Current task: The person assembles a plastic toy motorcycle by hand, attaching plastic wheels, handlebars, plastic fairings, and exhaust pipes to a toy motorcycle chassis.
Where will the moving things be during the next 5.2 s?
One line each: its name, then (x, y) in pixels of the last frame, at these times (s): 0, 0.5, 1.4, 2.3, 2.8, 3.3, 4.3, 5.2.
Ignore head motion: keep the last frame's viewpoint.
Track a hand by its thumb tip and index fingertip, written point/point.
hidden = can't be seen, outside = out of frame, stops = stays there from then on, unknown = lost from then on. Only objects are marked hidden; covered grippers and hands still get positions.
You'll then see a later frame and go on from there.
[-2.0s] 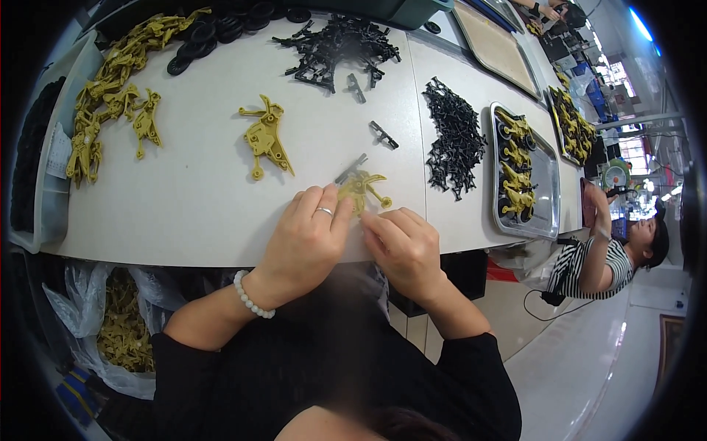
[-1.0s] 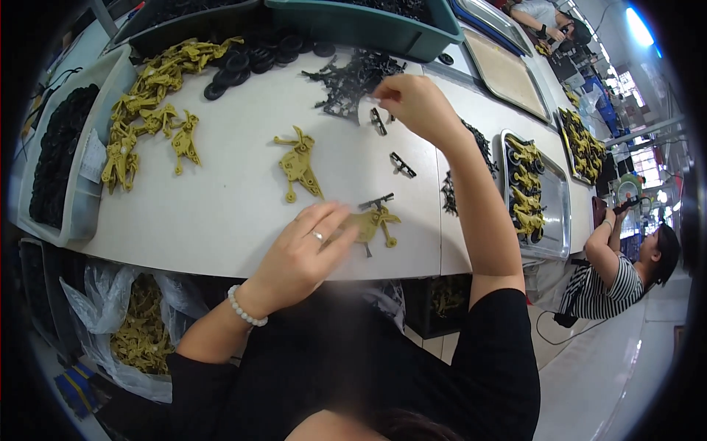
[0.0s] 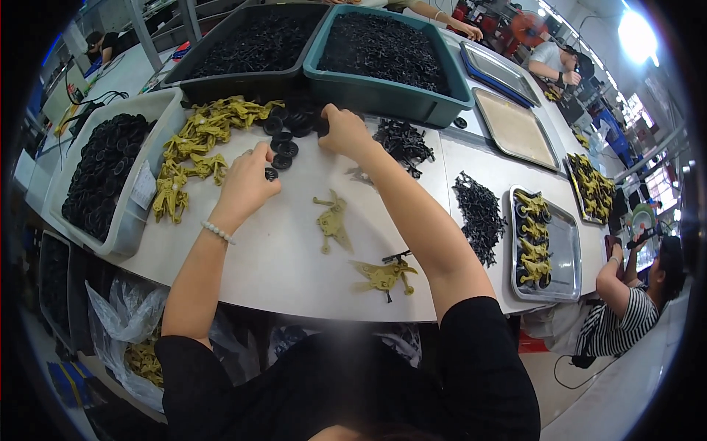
yellow motorcycle fairing half: (333, 220) (333, 220) (333, 220) (333, 220) (333, 220) (333, 220) (389, 272) (384, 271)
black spoked toy wheel: (270, 173) (358, 284) (355, 284) (352, 283) (353, 281) (355, 281) hidden hidden
black spoked toy wheel: (323, 126) (389, 203) (410, 293) (406, 294) (407, 291) stops
left hand: (273, 181)/(265, 160) (357, 297)/(363, 269) (356, 299)/(356, 276) (354, 299)/(354, 274) (353, 298)/(354, 272) (356, 303)/(355, 276) (365, 288)/(377, 263) (367, 285)/(376, 262)
right hand: (322, 142)/(326, 118) (387, 220)/(379, 184) (408, 310)/(408, 277) (403, 309)/(407, 278) (405, 308)/(407, 276) (366, 210)/(345, 201) (402, 276)/(399, 253) (399, 272)/(416, 258)

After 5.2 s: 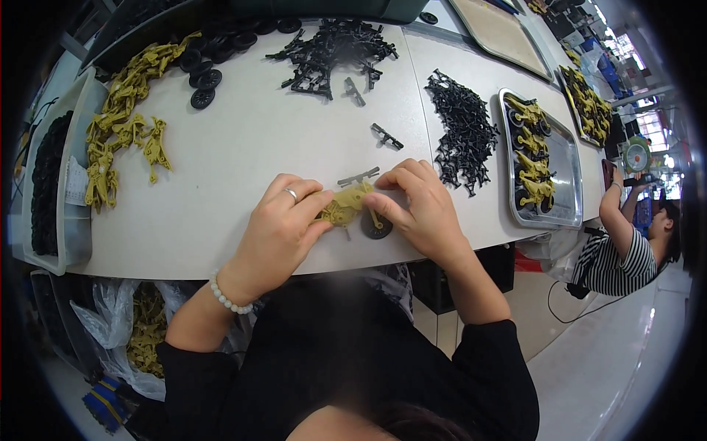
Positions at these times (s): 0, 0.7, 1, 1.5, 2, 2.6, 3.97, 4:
yellow motorcycle chassis half: (345, 213) (343, 219) (347, 208) (346, 183) (422, 191) (530, 135) (536, 141) (536, 141)
yellow motorcycle fairing half: (345, 204) (340, 226) (350, 212) (350, 187) (417, 196) (525, 137) hidden hidden
black toy handlebar: (358, 176) (378, 206) (362, 177) (342, 144) (431, 156) hidden hidden hidden
small black kickstand peg: (347, 234) (358, 238) (363, 240) hidden hidden hidden hidden hidden
black spoked toy wheel: hidden hidden (317, 245) (325, 229) (385, 217) hidden hidden hidden
black spoked toy wheel: (377, 223) (382, 221) (385, 221) (398, 177) (469, 189) hidden hidden hidden
yellow motorcycle body half: (154, 147) (154, 147) (154, 147) (154, 147) (154, 147) (154, 147) (195, 143) (201, 144)
left hand: (324, 226)/(330, 195) (341, 239)/(332, 207) (334, 222)/(329, 204) (327, 205)/(323, 186) (382, 240)/(373, 183) (344, 229)/(340, 191) (204, 158)/(190, 137) (206, 159)/(192, 138)
right hand: (365, 203)/(385, 182) (365, 228)/(361, 195) (369, 205)/(355, 195) (355, 210)/(352, 190) (452, 191)/(451, 158) (540, 139)/(541, 134) (257, 111)/(255, 87) (249, 104)/(249, 81)

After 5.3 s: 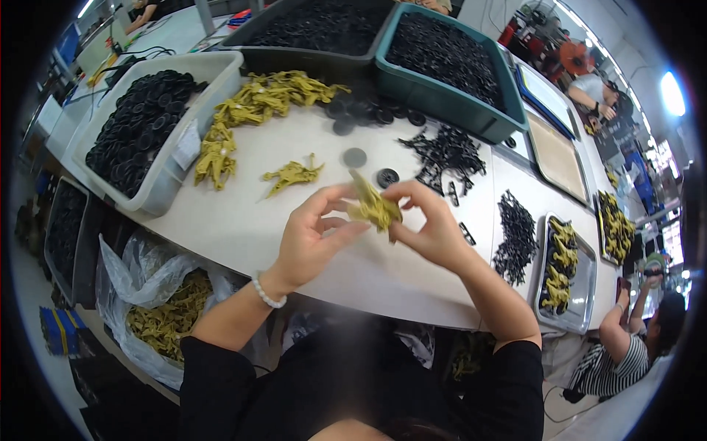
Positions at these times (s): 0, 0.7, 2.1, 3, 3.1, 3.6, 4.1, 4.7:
yellow motorcycle chassis half: (373, 209) (422, 275) (421, 282) (427, 279) (425, 278) (431, 281) stops
yellow motorcycle fairing half: (378, 205) (429, 256) (435, 209) stops
black toy handlebar: (466, 234) (466, 234) hidden (475, 232) (472, 229) (463, 231) (442, 268) (438, 270)
left hand: (364, 231)/(358, 190) (414, 275)/(420, 264) (427, 263)/(425, 251) (409, 297)/(421, 265) (412, 300)/(425, 273) (416, 303)/(428, 284) stops
right hand: (393, 221)/(385, 194) (424, 289)/(429, 274) (464, 217)/(463, 210) (476, 234)/(484, 231) (473, 236)/(479, 234) (462, 241)/(469, 237) (446, 277)/(443, 268) (444, 277)/(442, 269)

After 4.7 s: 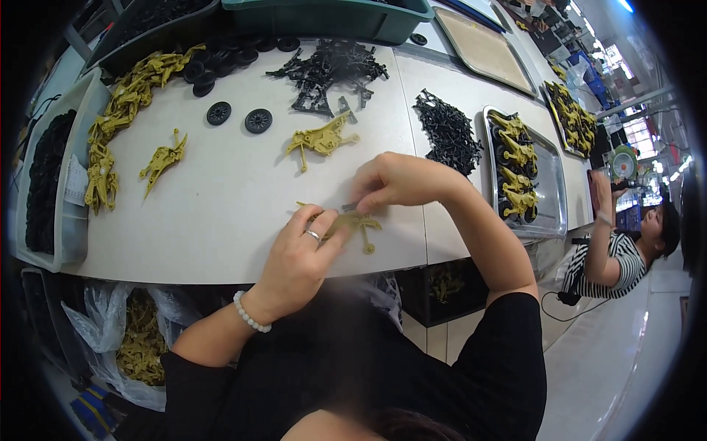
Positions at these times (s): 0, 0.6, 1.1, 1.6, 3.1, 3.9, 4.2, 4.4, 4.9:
black spoked toy wheel: (219, 112) (219, 112) (219, 112) (219, 112) (251, 140) (313, 245) (312, 236) (313, 232) (313, 227)
black spoked toy wheel: (258, 120) (258, 120) (258, 120) (258, 120) (377, 214) (380, 248) stops
left hand: (337, 249)/(344, 227) (337, 249)/(345, 227) (338, 250)/(345, 227) (336, 248)/(342, 225) (254, 157)/(255, 129) (311, 265)/(315, 235) (315, 256)/(313, 224) (315, 250)/(315, 219) (317, 244)/(310, 216)
right hand: (362, 212)/(359, 203) (362, 214)/(360, 207) (365, 209)/(362, 205) (360, 212)/(361, 202) (384, 230)/(376, 196) (388, 264)/(378, 233) stops

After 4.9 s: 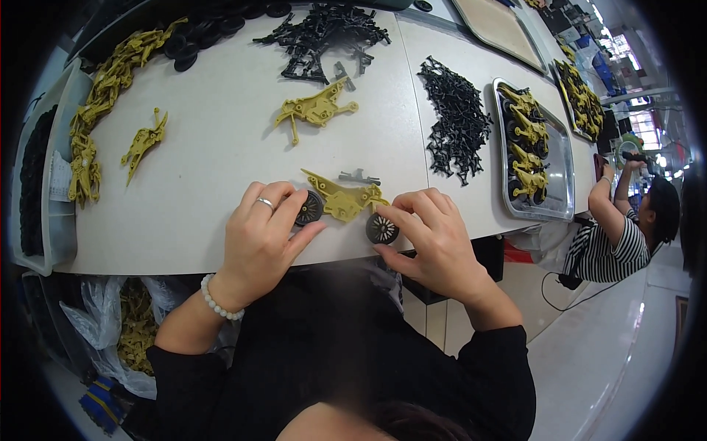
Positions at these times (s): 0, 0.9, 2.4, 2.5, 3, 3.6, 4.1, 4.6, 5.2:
yellow motorcycle chassis half: (344, 201) (345, 198) (341, 209) (342, 208) (342, 207) (343, 207) (339, 198) (342, 186) (346, 183)
black spoked toy wheel: (306, 207) hidden hidden hidden hidden hidden (316, 219) hidden hidden
black spoked toy wheel: (382, 227) (380, 221) (375, 230) (376, 230) (376, 231) (376, 230) (378, 213) (379, 197) (382, 190)
black toy handlebar: (359, 178) (352, 175) (347, 188) (348, 187) (349, 187) (351, 183) (349, 170) (341, 162) (338, 162)
small black kickstand peg: hidden hidden hidden hidden hidden hidden (441, 119) (402, 176) (382, 194)
left hand: (312, 225)/(303, 194) (340, 234)/(344, 197) (327, 237)/(341, 216) (327, 236)/(342, 215) (329, 236)/(343, 215) (339, 235)/(343, 214) (338, 228)/(344, 203) (337, 219)/(346, 192) (340, 219)/(346, 191)
right hand: (388, 246)/(382, 210) (369, 178)/(375, 162) (363, 192)/(358, 184) (363, 191)/(358, 184) (365, 188)/(361, 179) (365, 194)/(359, 181) (443, 129)/(441, 114) (409, 178)/(409, 163) (370, 223)/(361, 211)

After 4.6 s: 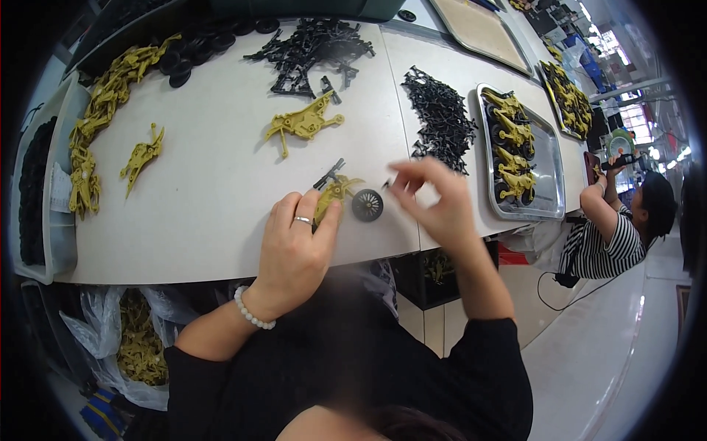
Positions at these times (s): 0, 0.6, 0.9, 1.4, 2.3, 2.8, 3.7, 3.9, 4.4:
yellow motorcycle fairing half: (304, 122) (304, 122) (304, 122) (304, 122) (308, 117) (335, 207) (328, 198) stops
black spoked toy wheel: hidden hidden hidden hidden (288, 215) (288, 215) (301, 210) stops
small black kickstand peg: (388, 184) (369, 202) (361, 210) (346, 224) (328, 225) (330, 226) stops
left hand: (327, 228)/(334, 202) (330, 227)/(335, 201) (332, 226)/(334, 205) (326, 223)/(335, 197) (284, 193)/(265, 145) (310, 230)/(320, 189) (306, 221)/(305, 190) stops
right hand: (396, 186)/(394, 172) (359, 230)/(350, 219) (353, 233)/(348, 224) (384, 208)/(383, 178) (311, 126)/(284, 96) (366, 210)/(365, 206) (359, 201)/(348, 177) stops

